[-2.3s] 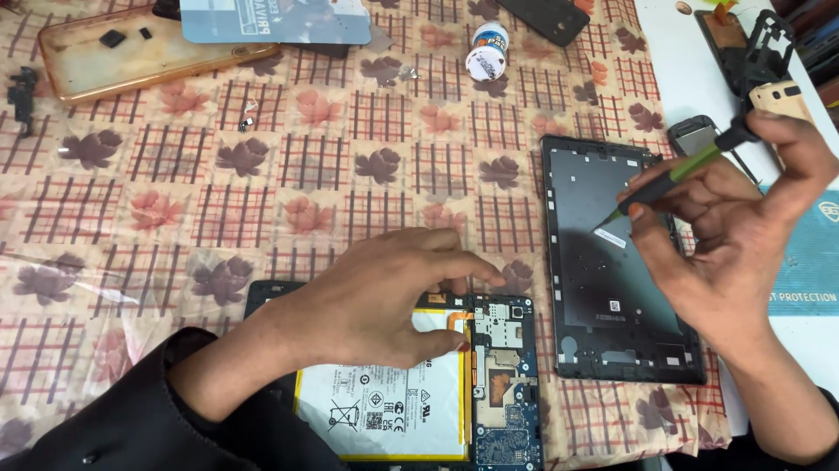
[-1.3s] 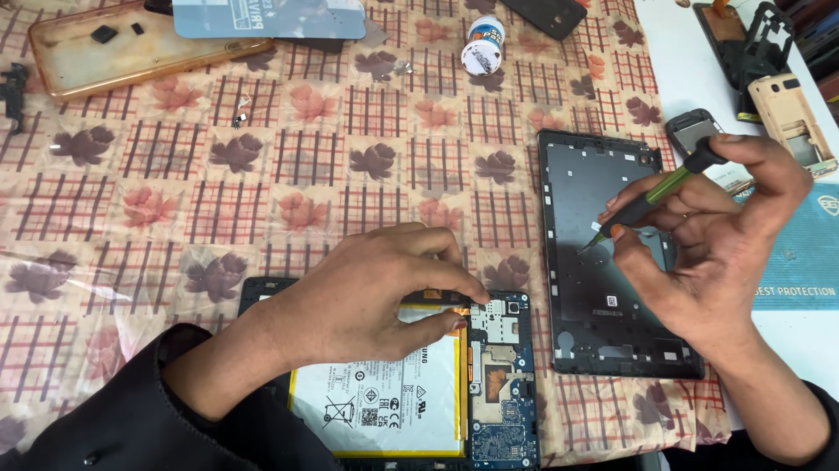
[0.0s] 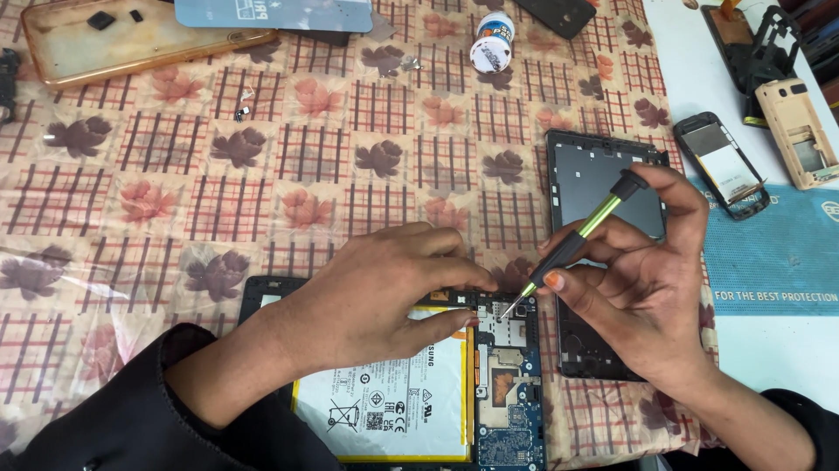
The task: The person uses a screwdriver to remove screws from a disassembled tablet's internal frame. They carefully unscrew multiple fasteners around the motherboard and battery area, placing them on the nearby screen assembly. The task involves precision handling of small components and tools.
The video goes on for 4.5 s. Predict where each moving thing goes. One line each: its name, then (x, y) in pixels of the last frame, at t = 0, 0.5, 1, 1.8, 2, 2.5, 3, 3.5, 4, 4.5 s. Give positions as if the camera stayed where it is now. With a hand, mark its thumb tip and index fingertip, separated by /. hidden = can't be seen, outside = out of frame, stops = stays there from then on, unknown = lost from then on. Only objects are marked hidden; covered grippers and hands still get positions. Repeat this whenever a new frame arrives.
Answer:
green and black precision screwdriver: (579, 238) (581, 237) (584, 238) (584, 247) (581, 278) (562, 320) (569, 304) (575, 307) (551, 339) (565, 307)
left hand: (472, 329)/(487, 290) (470, 330)/(486, 290) (467, 329)/(485, 301) (468, 330)/(482, 300) (469, 331)/(484, 303) (471, 331)/(482, 304) (470, 331)/(485, 303) (470, 331)/(483, 301) (469, 332)/(484, 309) (470, 330)/(484, 312)
right hand: (558, 274)/(632, 176) (560, 273)/(638, 175) (562, 275)/(642, 180) (561, 280)/(650, 191) (564, 308)/(659, 241) (557, 354)/(578, 317) (563, 337)/(633, 285) (537, 366)/(545, 332) (543, 366)/(568, 319) (551, 339)/(616, 275)

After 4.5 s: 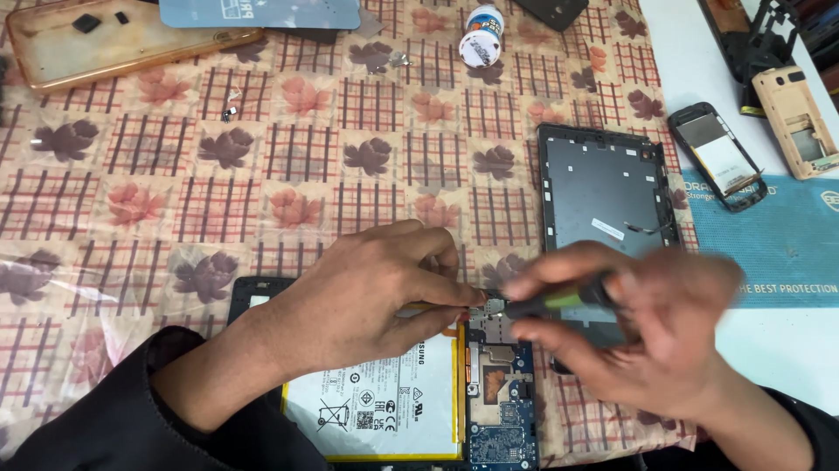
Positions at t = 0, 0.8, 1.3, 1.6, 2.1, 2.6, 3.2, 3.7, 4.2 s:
green and black precision screwdriver: (554, 302) (543, 285) (657, 174) (660, 190) (655, 189) (660, 186) (540, 243) stops
left hand: (462, 326)/(477, 309) (464, 329)/(473, 315) (465, 324)/(474, 302) (464, 326)/(472, 301) (467, 319)/(482, 276) (461, 317)/(478, 285) (455, 318)/(456, 301) (460, 319)/(469, 300) (459, 321)/(470, 302)
right hand: (542, 334)/(603, 270) (533, 311)/(601, 233) (634, 201)/(743, 109) (640, 203)/(724, 118) (635, 198)/(722, 123) (635, 204)/(742, 124) (513, 273)/(601, 186) (509, 270)/(599, 180) (515, 268)/(606, 182)

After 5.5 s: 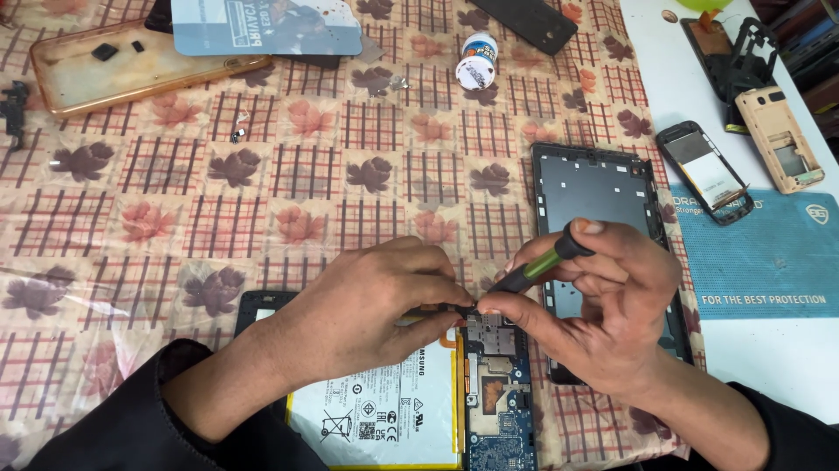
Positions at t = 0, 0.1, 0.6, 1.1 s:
green and black precision screwdriver: (527, 273) (525, 275) (520, 309) (526, 295)
right hand: (500, 302)/(587, 231) (499, 305)/(581, 232) (503, 342)/(536, 288) (506, 321)/(579, 260)

